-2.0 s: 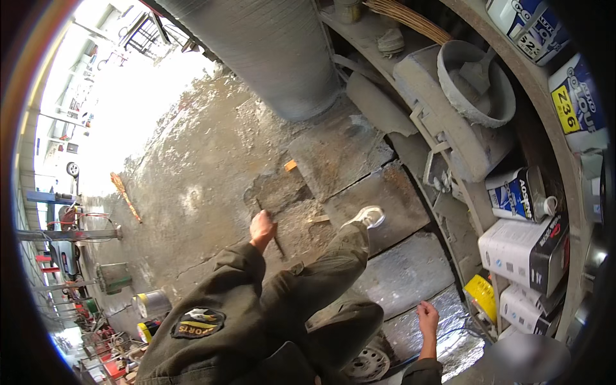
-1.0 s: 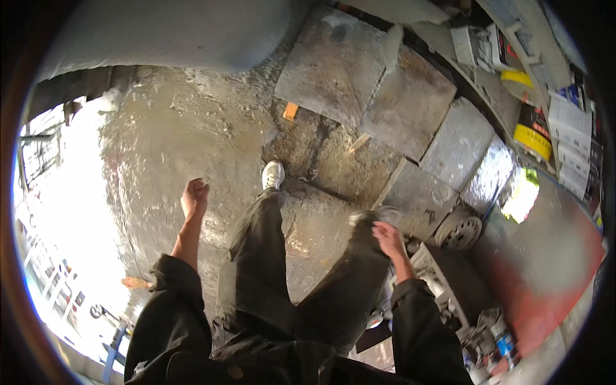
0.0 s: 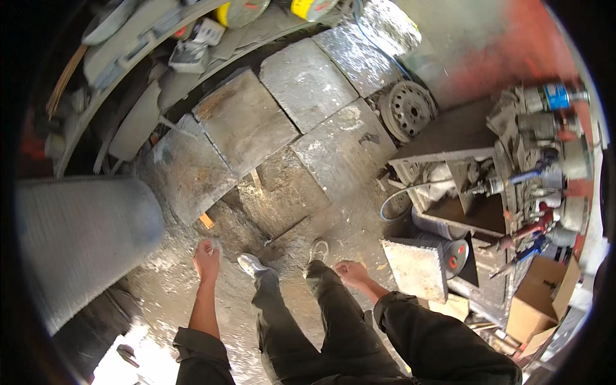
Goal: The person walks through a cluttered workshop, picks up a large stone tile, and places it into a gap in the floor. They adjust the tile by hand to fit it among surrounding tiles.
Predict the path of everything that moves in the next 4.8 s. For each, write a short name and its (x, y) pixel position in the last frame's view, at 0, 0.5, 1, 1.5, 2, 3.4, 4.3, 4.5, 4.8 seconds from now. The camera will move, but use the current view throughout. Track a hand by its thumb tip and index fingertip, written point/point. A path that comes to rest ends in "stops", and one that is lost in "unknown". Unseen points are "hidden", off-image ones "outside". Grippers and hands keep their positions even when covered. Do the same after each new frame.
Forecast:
left hand: (217, 250)/(209, 243) (285, 246)/(281, 235) (213, 237)/(213, 243) (489, 349)/(495, 346) outside outside outside outside outside
right hand: (336, 270)/(336, 269) (350, 288)/(347, 285) (330, 354)/(328, 350) (353, 380)/(351, 376) outside outside outside outside outside

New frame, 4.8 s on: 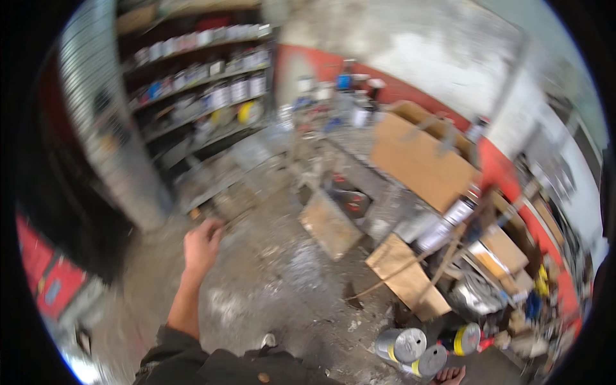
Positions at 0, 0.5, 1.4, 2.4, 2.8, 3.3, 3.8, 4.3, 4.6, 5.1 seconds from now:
left hand: (217, 233)/(215, 227) (144, 266)/(132, 253) (139, 199)/(131, 193) (204, 106)/(199, 104) (215, 93)/(211, 91) (213, 103)/(207, 101) (214, 102)/(210, 101) (232, 102)/(232, 101) (236, 116)/(236, 116) (231, 141)/(230, 142)
right hand: (466, 366)/(454, 375) (388, 250)/(384, 265) (272, 143)/(270, 149) (268, 93)/(268, 94) (272, 90)/(271, 92) (270, 96)/(270, 98) (269, 98)/(269, 99) (261, 102)/(258, 103) (254, 118)/(251, 120) (255, 148)/(251, 150)

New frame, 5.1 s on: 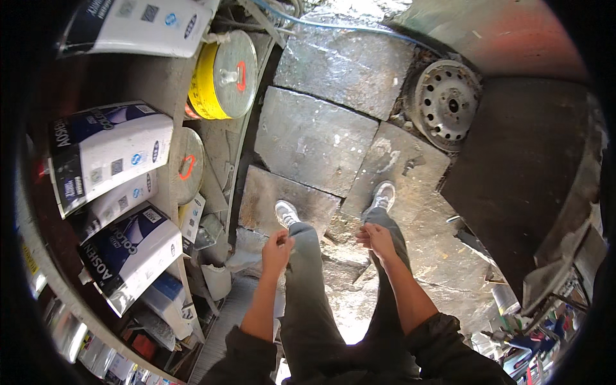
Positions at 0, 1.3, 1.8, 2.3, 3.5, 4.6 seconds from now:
light grey stone tile with white paint spots: (314, 141) (309, 139) (313, 143) (312, 143) (299, 154) (301, 158)
left hand: (291, 239)/(285, 233) (261, 141)/(265, 143) (257, 140)/(261, 139) (255, 141)/(257, 143) (236, 157)/(245, 152) (267, 144)/(265, 138)
right hand: (365, 223)/(359, 230) (323, 180)/(321, 182) (324, 189)/(317, 195) (324, 188)/(315, 189) (337, 197)/(332, 194) (336, 196)/(332, 194)

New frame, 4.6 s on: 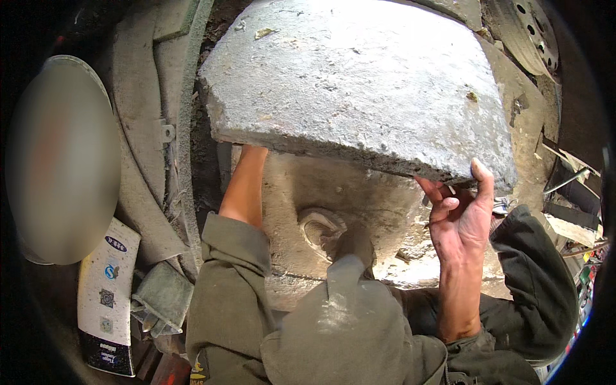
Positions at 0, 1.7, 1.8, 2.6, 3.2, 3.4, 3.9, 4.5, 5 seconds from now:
light grey stone tile with white paint spots: (358, 87) (357, 78) (360, 73) (358, 73) (357, 74) (355, 76) (346, 82) (355, 63) (352, 59)
left hand: (263, 97)/(259, 91) (234, 105)/(236, 115) (239, 91)/(226, 100) (236, 76)/(237, 86) (236, 69)/(227, 106) (232, 69)/(226, 108) (234, 74)/(237, 109) (238, 71)/(234, 100) (334, 116)/(297, 94)
right hand: (474, 162)/(457, 162) (441, 166)/(423, 164) (438, 167)/(421, 164) (423, 173)/(400, 180) (419, 186)/(404, 203) (427, 180)/(408, 200) (444, 144)/(447, 176) (405, 144)/(408, 153) (383, 166)/(395, 151)

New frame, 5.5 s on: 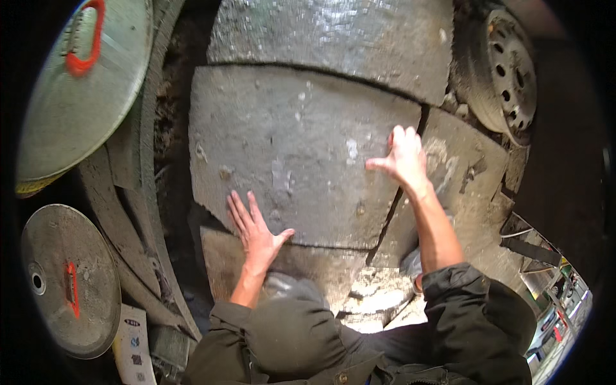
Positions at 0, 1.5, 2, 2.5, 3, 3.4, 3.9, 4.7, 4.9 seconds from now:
left hand: (287, 227)/(248, 194) outside outside (425, 381)/(412, 381) (443, 371)/(436, 371) (435, 366)/(427, 364) (393, 341)/(387, 339) (386, 321)/(381, 320) (382, 322)/(379, 320)
right hand: (371, 166)/(395, 143) outside (460, 368)/(461, 358) (466, 344)/(469, 337) (469, 344)/(471, 341) (480, 319)/(482, 313) (433, 309)/(430, 306) (422, 286)/(418, 285) (426, 289)/(424, 286)

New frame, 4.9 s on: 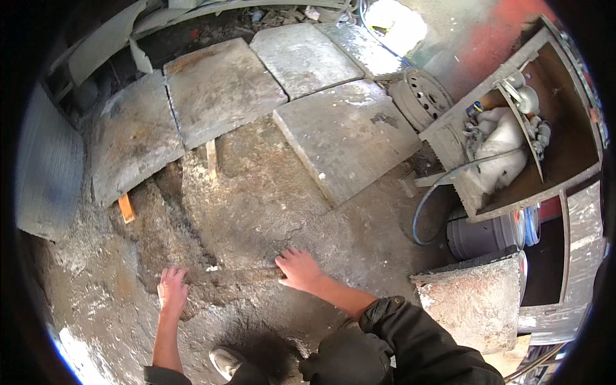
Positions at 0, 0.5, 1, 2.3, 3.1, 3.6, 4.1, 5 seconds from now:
long dark wooden strip: (231, 276) (236, 275) (247, 249) (164, 273) (166, 277) (167, 275) (169, 275) (174, 274)
left hand: (186, 288)/(186, 272) (188, 270)/(192, 255) (239, 255)/(239, 258) (178, 289)/(173, 289) (177, 292)/(173, 294) (181, 292)/(167, 288) (186, 292)/(172, 288) (184, 290)/(182, 287)
right hand: (282, 279)/(283, 263) (282, 297)/(287, 280) (271, 294)/(280, 289) (277, 291)/(276, 285) (275, 292)/(274, 287) (275, 290)/(275, 285) (278, 289)/(278, 285) (284, 286)/(282, 283)

